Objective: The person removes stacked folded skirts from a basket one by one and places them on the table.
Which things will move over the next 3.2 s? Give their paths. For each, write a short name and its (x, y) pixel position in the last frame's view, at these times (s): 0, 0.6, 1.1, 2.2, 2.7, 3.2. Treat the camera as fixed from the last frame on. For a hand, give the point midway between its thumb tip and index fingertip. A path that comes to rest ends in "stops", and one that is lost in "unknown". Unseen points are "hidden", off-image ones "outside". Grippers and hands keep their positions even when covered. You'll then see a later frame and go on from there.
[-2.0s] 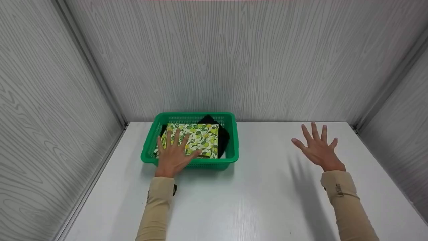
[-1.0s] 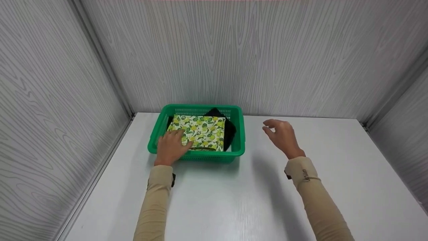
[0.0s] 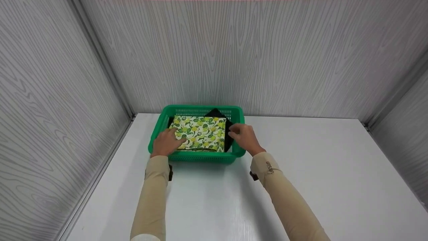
folded lemon-print skirt: (199, 133) (199, 133) (199, 133) (200, 132) (198, 129) (207, 122)
left hand: (179, 131) (179, 128) (178, 128) (178, 129) (177, 123) (183, 118)
right hand: (226, 127) (216, 132) (212, 132) (211, 134) (213, 126) (222, 120)

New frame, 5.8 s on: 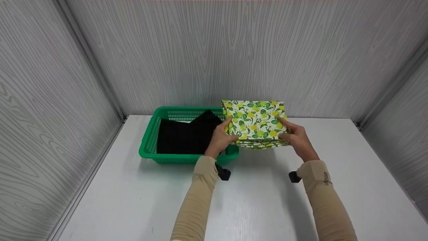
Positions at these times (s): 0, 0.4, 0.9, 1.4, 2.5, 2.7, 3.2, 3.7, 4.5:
folded lemon-print skirt: (255, 123) (264, 125) (275, 128) (279, 136) (277, 146) stops
left hand: (233, 123) (241, 125) (250, 129) (255, 138) (251, 147) (252, 151) (256, 158) (251, 136) (210, 127)
right hand: (276, 122) (285, 125) (295, 128) (297, 136) (294, 145) (294, 146) (298, 148) (285, 126) (238, 120)

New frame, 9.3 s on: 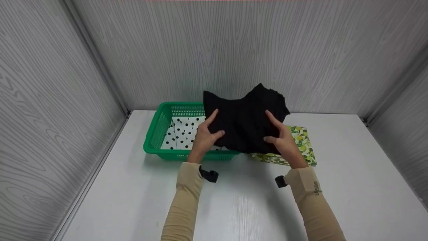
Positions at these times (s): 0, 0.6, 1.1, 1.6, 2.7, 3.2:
folded black skirt: (245, 123) (268, 138) (283, 160) (288, 190) (282, 177) (282, 177)
left hand: (218, 117) (238, 132) (253, 153) (257, 182) (239, 163) (205, 130)
right hand: (262, 121) (284, 138) (299, 161) (307, 190) unknown

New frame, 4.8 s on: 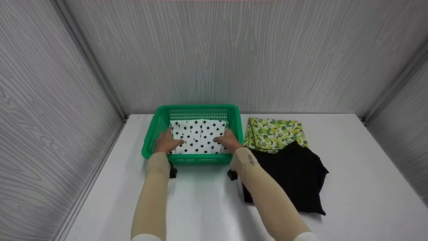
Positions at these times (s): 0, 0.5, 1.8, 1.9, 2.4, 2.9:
folded white polka-dot skirt: (198, 137) (198, 137) (201, 134) (201, 132) (206, 125) (220, 120)
left hand: (174, 130) (175, 134) (177, 130) (177, 128) (181, 123) (192, 119)
right hand: (217, 133) (214, 136) (214, 131) (216, 129) (223, 123) (237, 119)

